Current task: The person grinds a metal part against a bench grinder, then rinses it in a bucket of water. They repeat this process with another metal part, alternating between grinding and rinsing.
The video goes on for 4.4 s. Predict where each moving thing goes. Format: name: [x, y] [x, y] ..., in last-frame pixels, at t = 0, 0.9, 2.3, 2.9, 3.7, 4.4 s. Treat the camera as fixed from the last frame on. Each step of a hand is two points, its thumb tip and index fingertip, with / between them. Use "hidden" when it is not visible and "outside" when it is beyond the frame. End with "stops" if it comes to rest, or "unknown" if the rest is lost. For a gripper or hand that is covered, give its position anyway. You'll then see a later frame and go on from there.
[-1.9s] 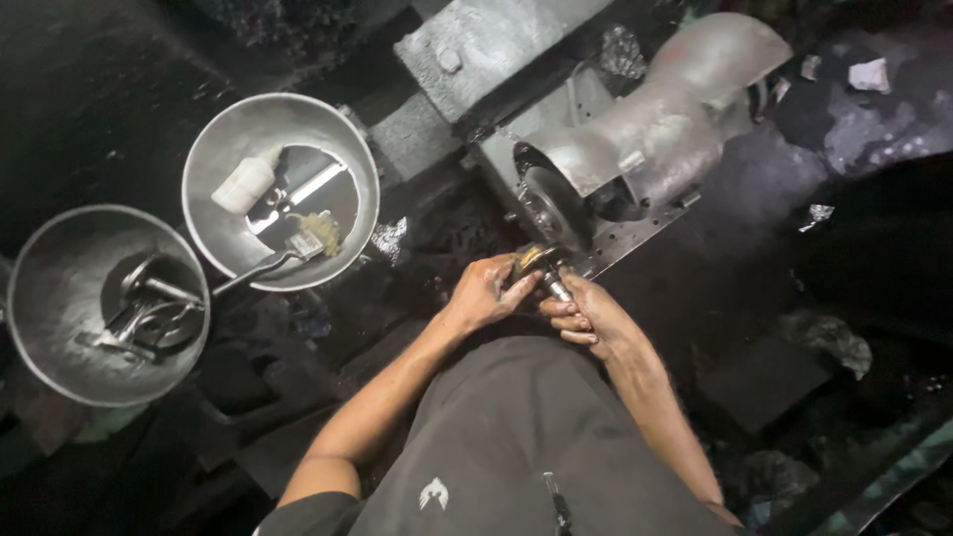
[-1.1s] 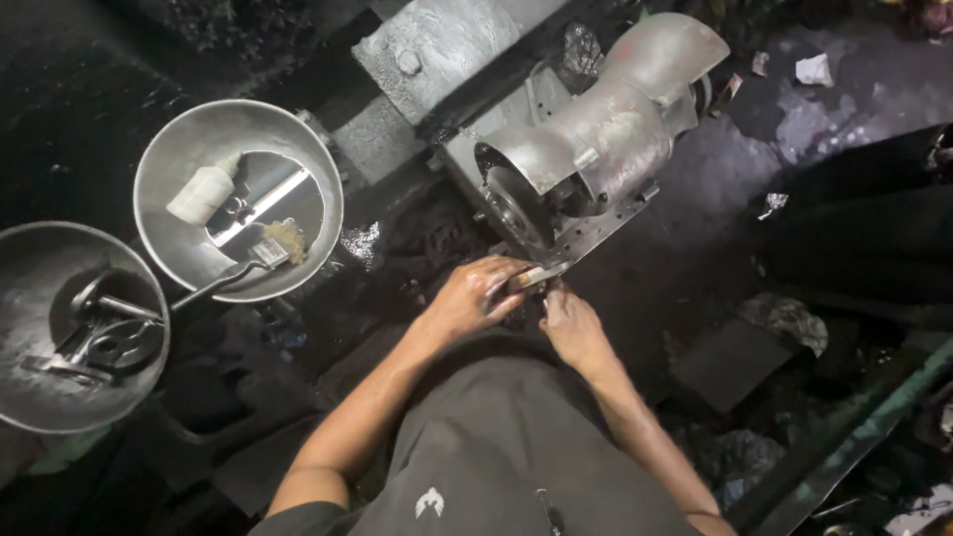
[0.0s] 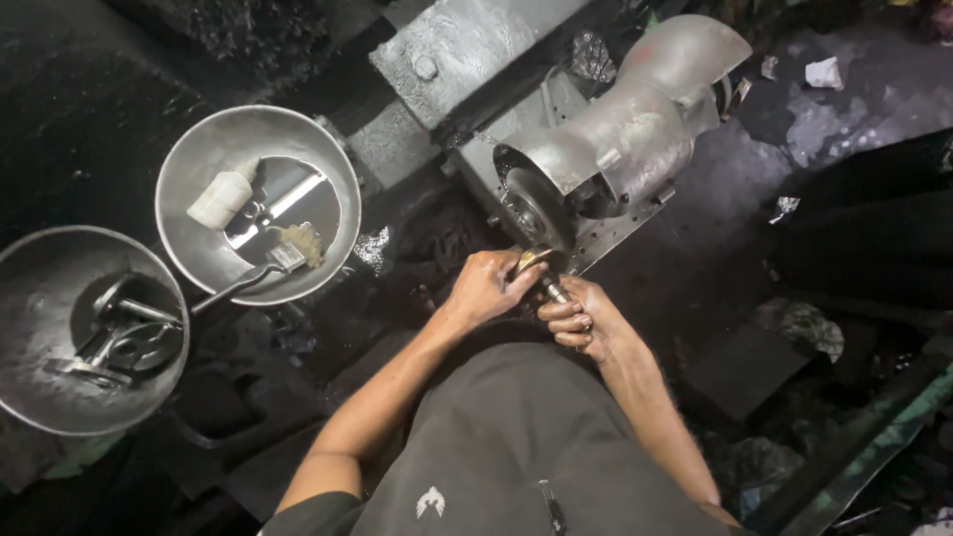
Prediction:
left hand: [540, 269]/[524, 269] [516, 292]/[520, 276] [513, 309]/[514, 287] [532, 271]/[516, 267] [523, 305]/[525, 279] [518, 287]/[519, 273]
right hand: [557, 278]/[555, 297] [548, 271]/[529, 298] [549, 284]/[538, 301] [552, 267]/[548, 291] [555, 278]/[547, 303] [545, 269]/[548, 294]

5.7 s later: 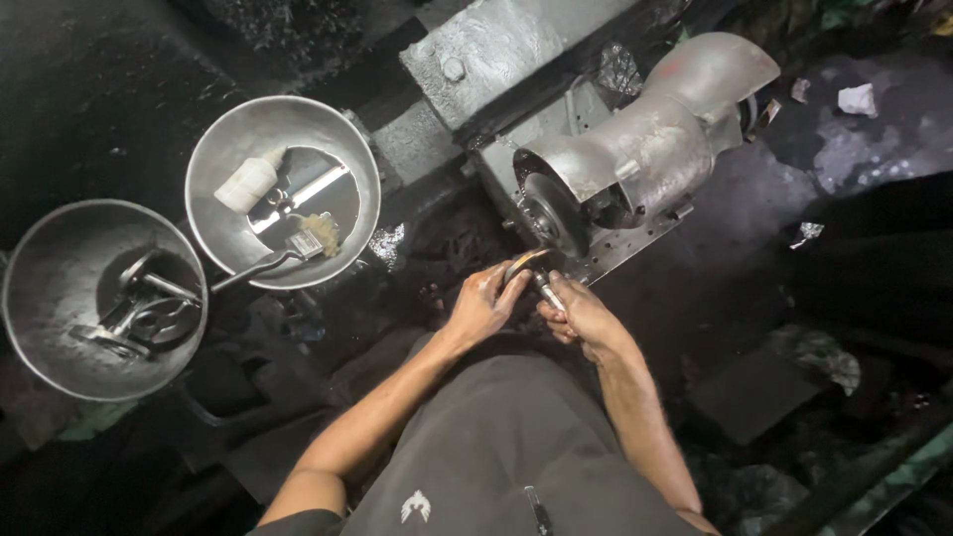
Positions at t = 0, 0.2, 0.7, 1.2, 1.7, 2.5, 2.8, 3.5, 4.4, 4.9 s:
left hand: [525, 278]/[525, 260] [533, 274]/[531, 256] [544, 270]/[541, 256] [523, 292]/[522, 272] [533, 278]/[530, 269] [530, 304]/[527, 280] [519, 291]/[515, 284] [543, 269]/[523, 268] [525, 296]/[525, 275] [536, 285]/[530, 275]
right hand: [553, 274]/[546, 298] [559, 274]/[550, 295] [565, 276]/[557, 298] [553, 277]/[544, 305] [561, 277]/[556, 299] [557, 291]/[540, 319] [554, 276]/[535, 303] [564, 276]/[547, 301] [559, 283]/[544, 304] [564, 282]/[549, 295]

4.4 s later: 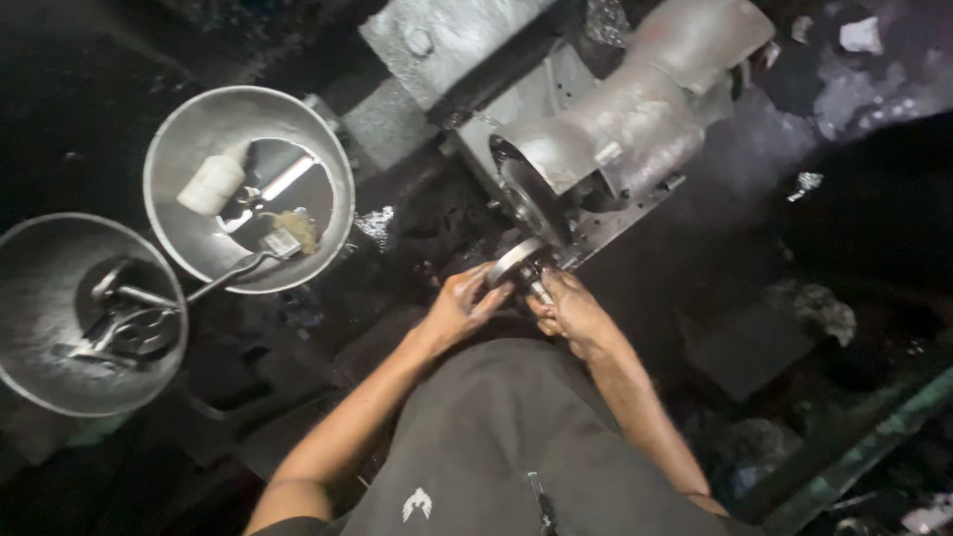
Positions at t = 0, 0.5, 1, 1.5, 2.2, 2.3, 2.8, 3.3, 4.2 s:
steel disc with stepped shaft: [524, 266] [530, 265] [537, 265] [528, 281] [527, 264] [531, 264] [569, 277] [525, 265] [547, 267]
left hand: [512, 286]/[511, 264] [522, 274]/[516, 263] [542, 258]/[514, 263] [520, 301]/[519, 274] [525, 266]/[511, 268] [531, 265]/[515, 264] [557, 291]/[550, 272] [512, 283]/[511, 262] [540, 273]/[523, 271]
right hand: [548, 267]/[533, 289] [552, 267]/[538, 281] [561, 269]/[550, 287] [554, 283]/[542, 303] [553, 263]/[546, 286] [555, 266]/[549, 288] [586, 284]/[577, 302] [548, 269]/[539, 288] [563, 273]/[552, 288]

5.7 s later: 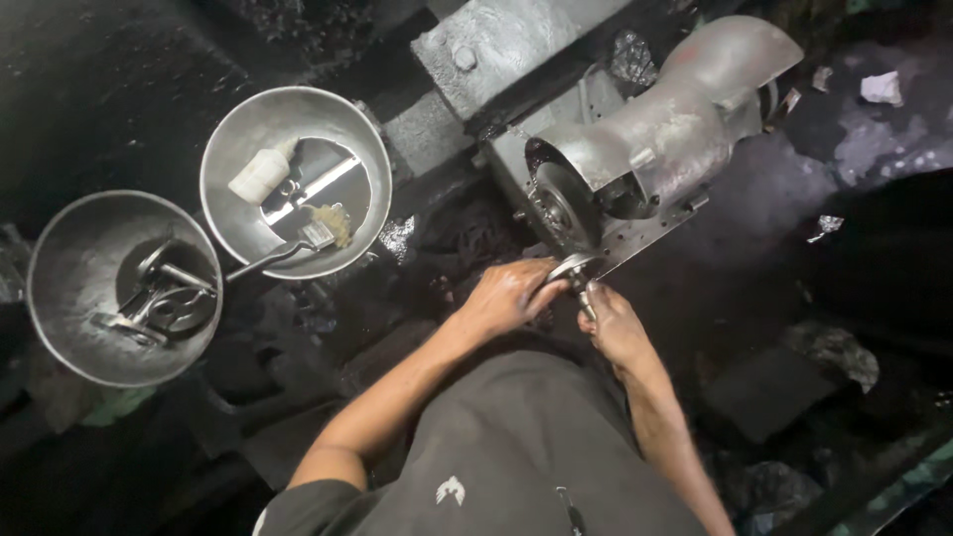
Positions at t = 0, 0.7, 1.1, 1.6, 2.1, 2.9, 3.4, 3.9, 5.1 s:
steel disc with stepped shaft: [576, 272] [567, 266] [588, 274] [549, 269] [558, 269] [542, 268] [556, 273] [518, 273] [599, 293]
left hand: [563, 292]/[557, 272] [561, 269]/[541, 267] [577, 284]/[568, 267] [533, 289]/[533, 274] [557, 260]/[535, 263] [529, 284]/[527, 279] [562, 263]/[531, 263] [491, 292]/[498, 276] [576, 278]/[585, 281]
right hand: [594, 282]/[584, 303] [590, 277]/[586, 289] [607, 285]/[593, 304] [574, 279]/[559, 298] [578, 280]/[573, 298] [566, 281]/[556, 302] [575, 286]/[564, 305] [529, 289]/[518, 300] [626, 289]/[620, 279]

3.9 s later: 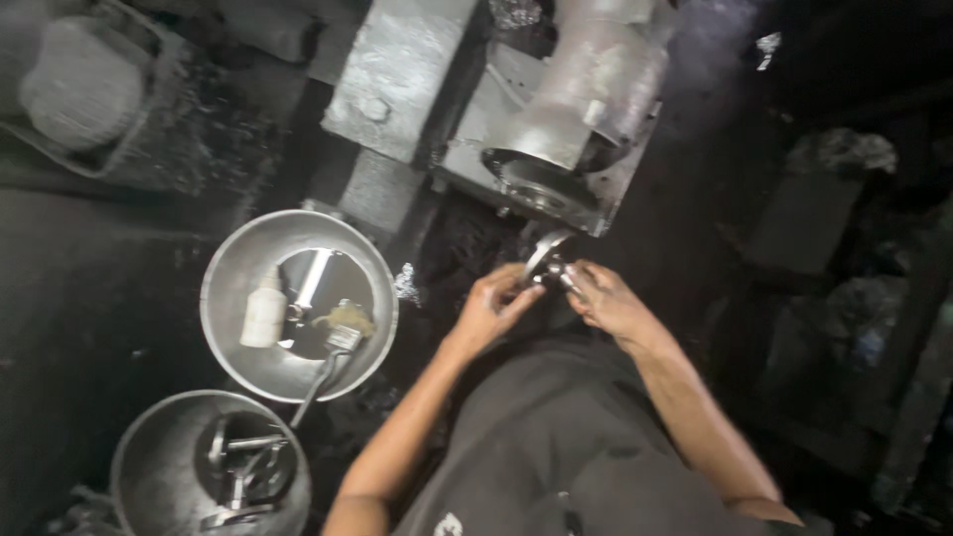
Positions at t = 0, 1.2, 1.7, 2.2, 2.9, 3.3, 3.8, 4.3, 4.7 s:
steel disc with stepped shaft: [551, 259] [632, 234] [619, 213] [590, 234] [580, 230] [569, 224] [568, 225] [576, 226] [582, 225]
left hand: [540, 291]/[536, 273] [604, 233]/[611, 230] [606, 226]/[611, 211] [577, 237]/[589, 225] [562, 224]/[573, 218] [543, 216]/[562, 216] [549, 216]/[572, 209] [552, 212]/[583, 208] [558, 213]/[586, 208]
right hand: [569, 267]/[563, 282] [655, 216]/[642, 210] [644, 204]/[639, 194] [611, 221]/[607, 203] [601, 224]/[601, 201] [585, 218]/[584, 199] [587, 212]/[583, 190] [592, 214]/[588, 187] [600, 223]/[596, 192]

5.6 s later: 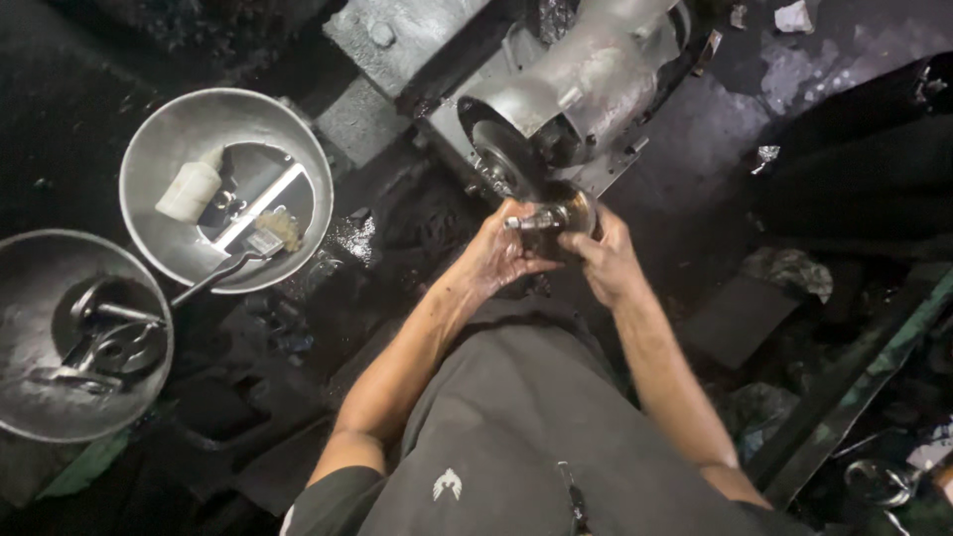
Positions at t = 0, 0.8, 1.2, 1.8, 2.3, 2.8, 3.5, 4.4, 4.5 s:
steel disc with stepped shaft: [555, 219] [533, 220] [517, 222] [524, 223] [510, 210] [543, 230] [510, 223] stops
left hand: [526, 205]/[555, 218] [513, 198]/[539, 214] [495, 204]/[525, 212] [499, 202]/[527, 214] [490, 187]/[519, 196] [522, 236]/[531, 219] [487, 211]/[522, 215] [491, 205]/[521, 219] [492, 208]/[523, 224]
right hand: [563, 244]/[561, 197] [549, 223]/[544, 183] [534, 228]/[525, 196] [534, 234]/[533, 199] [523, 227]/[528, 186] [554, 252]/[553, 204] [531, 232]/[527, 199] [530, 235]/[528, 193] [529, 241]/[528, 200]

